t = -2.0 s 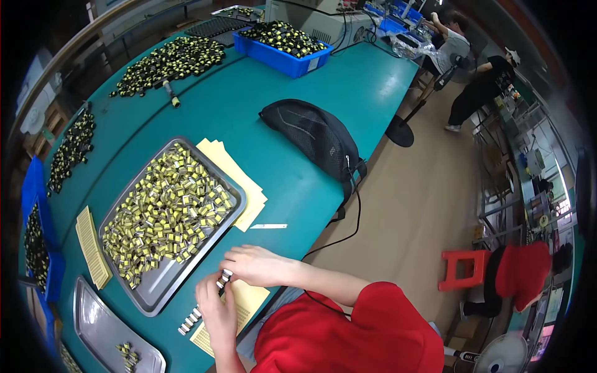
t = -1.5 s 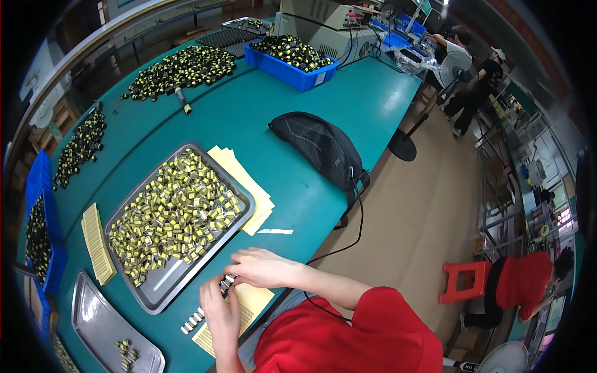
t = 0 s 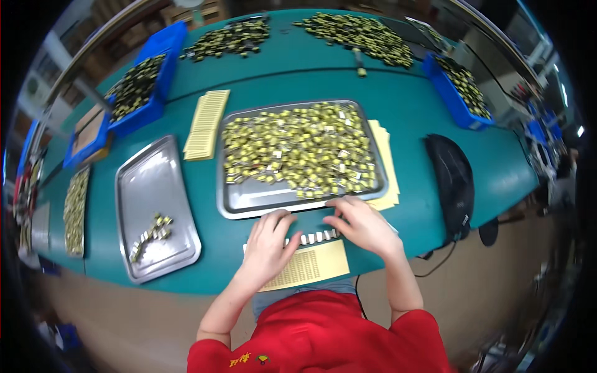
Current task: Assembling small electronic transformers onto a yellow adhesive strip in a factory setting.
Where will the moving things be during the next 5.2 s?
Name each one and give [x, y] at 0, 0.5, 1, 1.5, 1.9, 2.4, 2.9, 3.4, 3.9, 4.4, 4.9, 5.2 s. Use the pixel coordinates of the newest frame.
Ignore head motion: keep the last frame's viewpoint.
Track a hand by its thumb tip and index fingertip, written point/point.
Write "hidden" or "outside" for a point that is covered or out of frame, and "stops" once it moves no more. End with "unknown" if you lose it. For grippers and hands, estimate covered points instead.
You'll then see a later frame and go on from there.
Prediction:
small yellow transformer with metal frame: hidden hidden [270, 195] [336, 209] [342, 221] [344, 232] [343, 230] [348, 220] [341, 233] stops
small yellow transformer with metal frame: hidden hidden [308, 196] [355, 215] [358, 224] [351, 229] [351, 228] [358, 224] [346, 231] [357, 227] [349, 230] [349, 230]
left hand: [297, 235]/[294, 218] [238, 183]/[231, 175] [267, 196]/[269, 186] [328, 206]/[335, 200] [339, 228]/[342, 210] [338, 238]/[348, 221] [339, 236]/[345, 220] [343, 228]/[346, 211] [336, 241]/[344, 221] [303, 204]/[305, 196] [287, 198]/[294, 190] [283, 203]/[288, 193]
right hand: [327, 221]/[329, 207] [266, 181]/[264, 170] [309, 198]/[307, 185] [355, 221]/[353, 205] [357, 227]/[356, 215] [352, 233]/[353, 226] [355, 234]/[354, 223] [361, 228]/[355, 216] [350, 237]/[350, 227] [352, 234]/[355, 215] [349, 234]/[353, 220] [345, 234]/[348, 220]

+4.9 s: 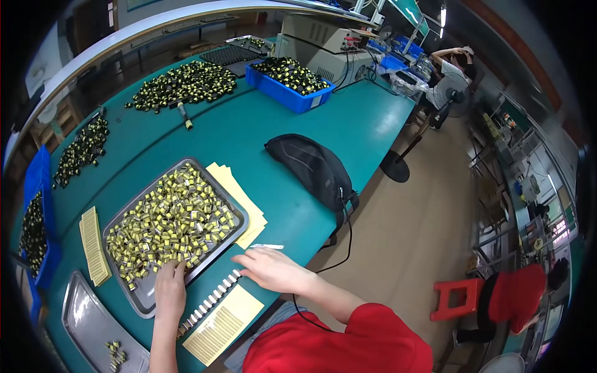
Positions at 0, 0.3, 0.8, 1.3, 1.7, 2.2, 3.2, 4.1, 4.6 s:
small yellow transformer with metal frame: hidden hidden [204, 314] [196, 331] [200, 327] [213, 325] [179, 346] [176, 339] [176, 338]
left hand: [181, 274]/[181, 265] [177, 281]/[176, 271] [207, 321]/[200, 306] [187, 333]/[186, 319] [193, 333]/[192, 321] [221, 332]/[204, 320] [176, 354]/[172, 340] [179, 346]/[169, 333] [181, 344]/[171, 330]
right hand: [242, 274]/[237, 261] [238, 276]/[234, 264] [208, 314]/[194, 292] [201, 337]/[184, 320] [208, 331]/[195, 320] [221, 325]/[206, 318] [217, 338]/[205, 335] [215, 318]/[206, 317] unknown

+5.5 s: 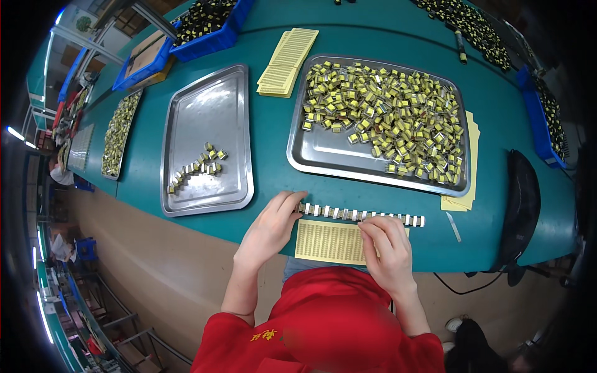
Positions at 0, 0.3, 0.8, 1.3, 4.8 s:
left hand: [298, 215]/[304, 193] [299, 217]/[303, 194] [344, 270]/[371, 243] [422, 334]/[430, 347] unknown

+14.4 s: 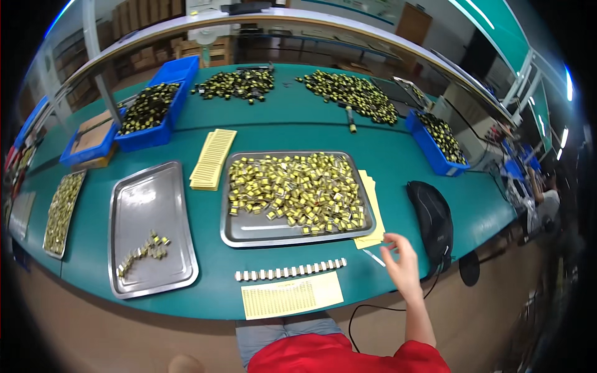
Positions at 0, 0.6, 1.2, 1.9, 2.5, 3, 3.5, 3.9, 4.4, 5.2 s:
thin metal blade: [374, 257] [374, 260] [325, 320] [322, 324] [321, 323] [321, 317] [320, 314] stops
right hand: [383, 249]/[386, 236] [375, 266]/[379, 266] [326, 327]/[326, 319] [324, 331]/[325, 316] [323, 329]/[324, 316] [320, 324]/[324, 311] [320, 321]/[323, 308] [321, 320]/[323, 308] stops

